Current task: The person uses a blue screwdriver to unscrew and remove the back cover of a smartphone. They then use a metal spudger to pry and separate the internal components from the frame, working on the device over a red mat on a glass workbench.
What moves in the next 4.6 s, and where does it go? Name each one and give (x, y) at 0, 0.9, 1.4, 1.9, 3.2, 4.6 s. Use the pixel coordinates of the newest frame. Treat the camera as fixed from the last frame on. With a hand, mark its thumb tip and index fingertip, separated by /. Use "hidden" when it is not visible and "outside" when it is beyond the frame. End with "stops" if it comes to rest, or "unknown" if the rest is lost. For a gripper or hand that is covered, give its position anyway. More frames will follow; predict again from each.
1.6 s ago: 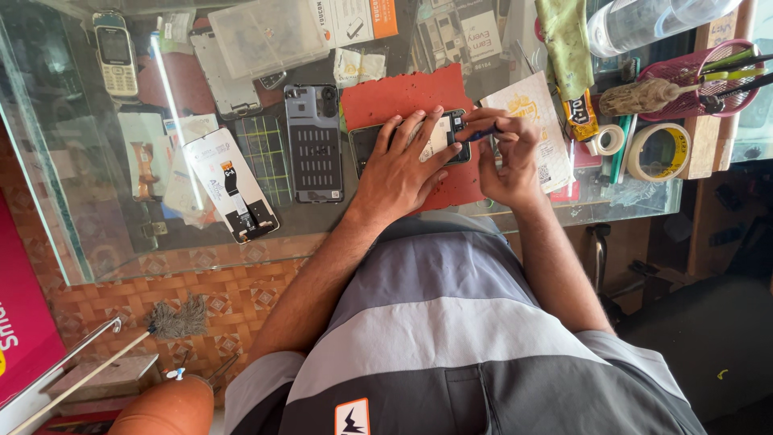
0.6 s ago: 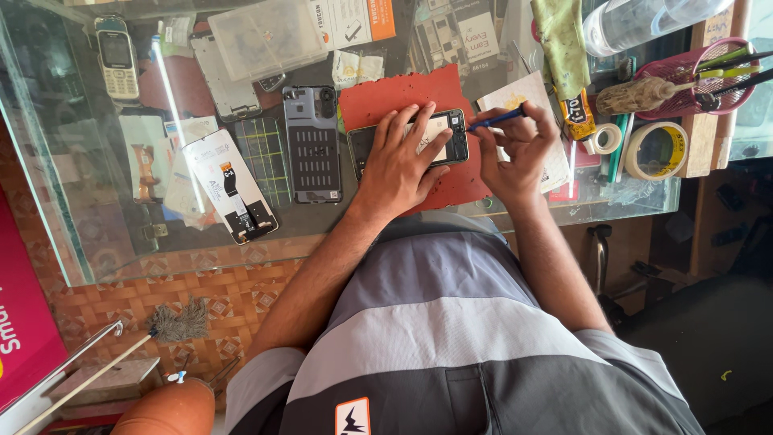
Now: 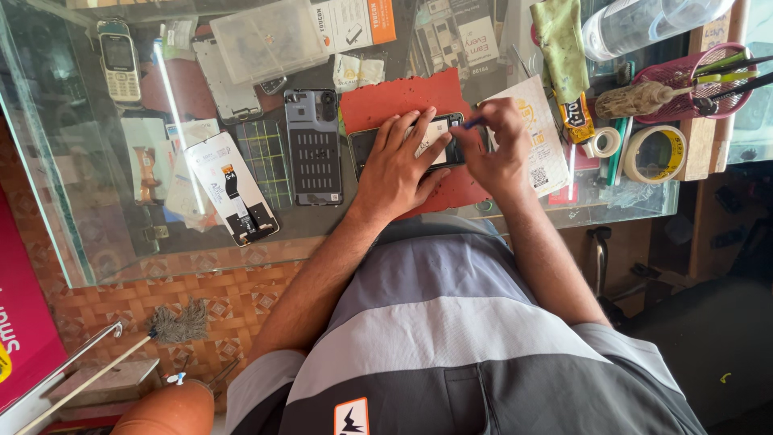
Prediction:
blue screwdriver: (473, 123) (472, 130) (473, 131) (471, 134) (517, 126) (485, 136)
left hand: (447, 171)/(446, 134) (447, 172)/(435, 125) (444, 181)/(433, 132) (445, 160)/(441, 129) (450, 150)/(449, 140) (317, 150)/(308, 142)
right hand: (456, 132)/(485, 111) (466, 136)/(483, 119) (460, 141)/(489, 119) (467, 141)/(483, 122) (503, 136)/(550, 106) (467, 145)/(487, 127)

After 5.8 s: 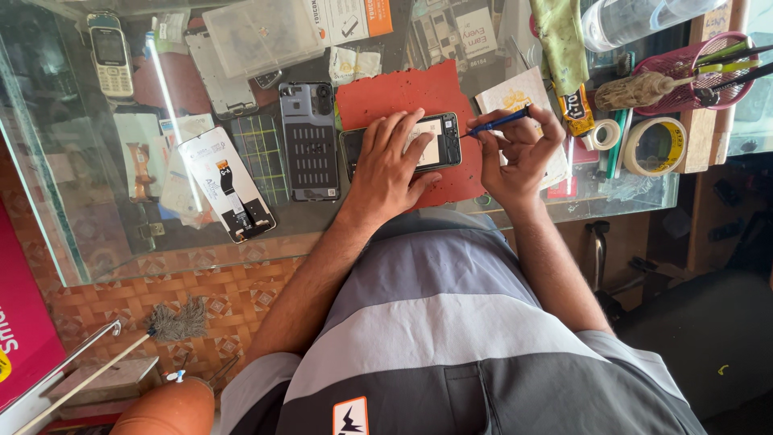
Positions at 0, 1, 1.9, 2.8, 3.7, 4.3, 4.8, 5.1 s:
blue screwdriver: (498, 122) (472, 125) (477, 118) (495, 113) (465, 114) (441, 189) (442, 180) (501, 102)
right hand: (485, 133)/(528, 110) (468, 132)/(490, 120) (473, 129)/(499, 104) (483, 126)/(517, 96) (458, 120)/(481, 101) (465, 141)/(448, 121) (464, 165)/(454, 159) (489, 114)/(541, 88)

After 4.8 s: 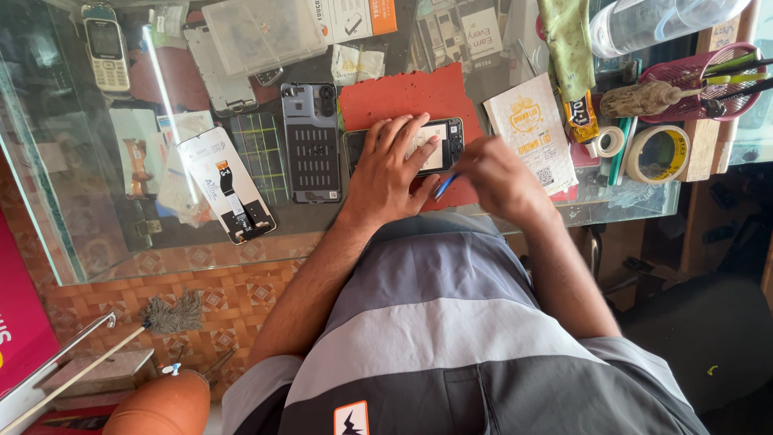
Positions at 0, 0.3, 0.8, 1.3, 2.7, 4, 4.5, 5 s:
blue screwdriver: (446, 185) (508, 108) (483, 116) (486, 103) (427, 171) (461, 120) (473, 113) (468, 122)
right hand: (469, 170)/(459, 164) (495, 120)/(549, 95) (475, 122)/(504, 108) (470, 112)/(496, 88) (456, 154)/(440, 133) (458, 127)/(475, 116) (462, 116)/(483, 97) (463, 133)/(482, 121)

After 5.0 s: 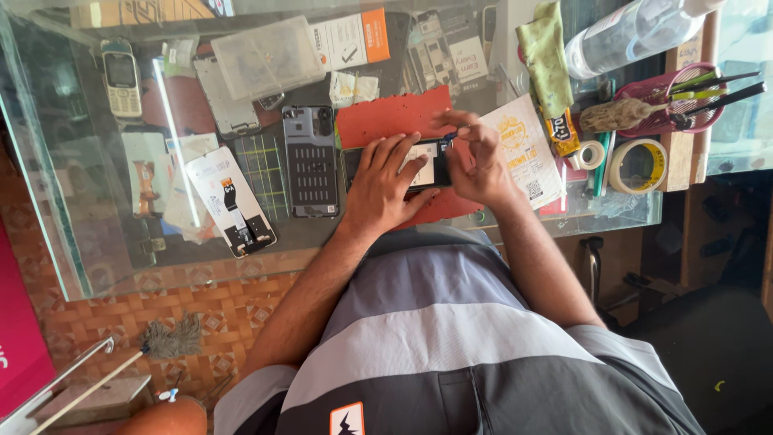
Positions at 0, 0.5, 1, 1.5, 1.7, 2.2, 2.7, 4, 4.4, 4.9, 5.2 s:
blue screwdriver: (453, 137) (455, 136) (445, 144) (413, 215) (417, 217) (507, 117) (493, 121) stops
opened black smartphone with white battery: (399, 168) (400, 172) (401, 170) (398, 172) (399, 172) (399, 178) (420, 179) (425, 163) (430, 164) (449, 124) (451, 136)
left hand: (434, 192)/(421, 158) (436, 195)/(421, 162) (434, 194)/(421, 161) (425, 195)/(420, 160) (430, 193)/(421, 159) (425, 202)/(423, 156) (412, 153)/(420, 139) (429, 187)/(390, 128) (377, 165)/(358, 116) (369, 156)/(370, 145) (373, 156)/(369, 143)
right hand: (450, 147)/(466, 135) (452, 139)/(474, 121) (455, 144)/(477, 120) (448, 163)/(436, 141) (449, 179)/(427, 159) (537, 134)/(535, 130) (429, 223)/(454, 159) (455, 202)/(437, 156) (441, 197)/(438, 156) (485, 127)/(485, 120) (491, 131)/(485, 131)

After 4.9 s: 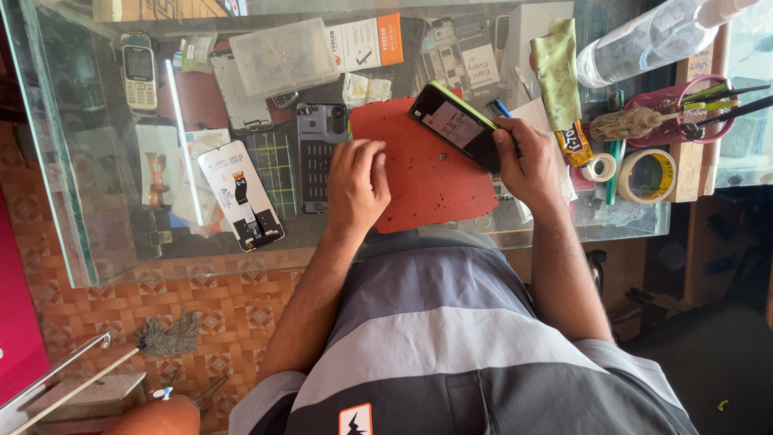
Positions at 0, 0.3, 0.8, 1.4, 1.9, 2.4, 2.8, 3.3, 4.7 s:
blue screwdriver: (502, 109) (502, 109) (502, 109) (502, 109) (515, 110) (529, 116) (519, 118) stops
opened black smartphone with white battery: (460, 127) (461, 139) (445, 163) (435, 174) (424, 164) (416, 173) (414, 180) stops
left hand: (380, 155)/(381, 144) (383, 155)/(381, 142) (389, 156)/(388, 149) (422, 174)/(403, 159) (436, 192)/(428, 144) (441, 149)/(437, 145) (441, 142)/(441, 137) (440, 138)/(438, 137) (441, 145)/(436, 143)
right hand: (497, 131)/(496, 124) (501, 135)/(495, 136) (481, 156)/(477, 151) (454, 197)/(466, 176) (513, 142)/(526, 115) (515, 137)/(521, 129) (507, 138)/(512, 131) stops

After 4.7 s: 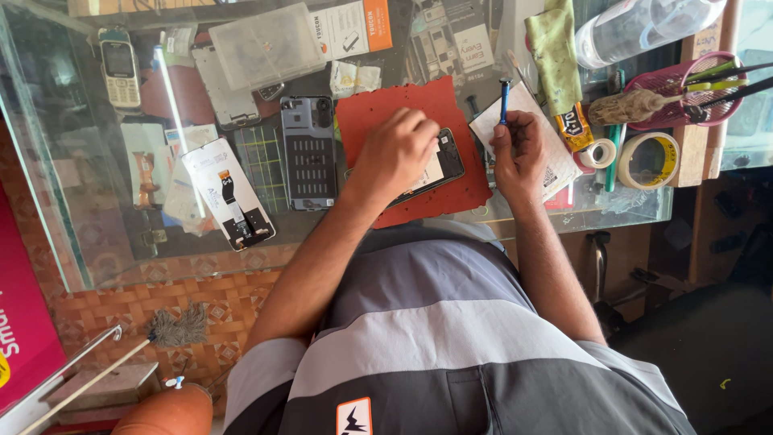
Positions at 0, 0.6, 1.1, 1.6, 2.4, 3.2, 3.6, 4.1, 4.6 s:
blue screwdriver: (504, 106) (502, 106) (503, 107) (506, 106) (517, 112) (488, 137) (484, 140) (466, 148) (522, 118)
left hand: (433, 137)/(428, 135) (446, 132)/(444, 131) (440, 125)/(434, 126) (440, 119)/(434, 125) (448, 130)/(441, 136) (447, 191)/(435, 143) (444, 193)/(437, 147) (446, 190)/(438, 146) (427, 207)/(408, 138)
right hand: (500, 127)/(506, 118) (498, 126)/(504, 117) (500, 127)/(504, 118) (503, 128)/(507, 118) (510, 123)/(513, 117) (473, 148)/(513, 128) (470, 152)/(508, 131) (462, 151)/(479, 140) (510, 128)/(556, 105)

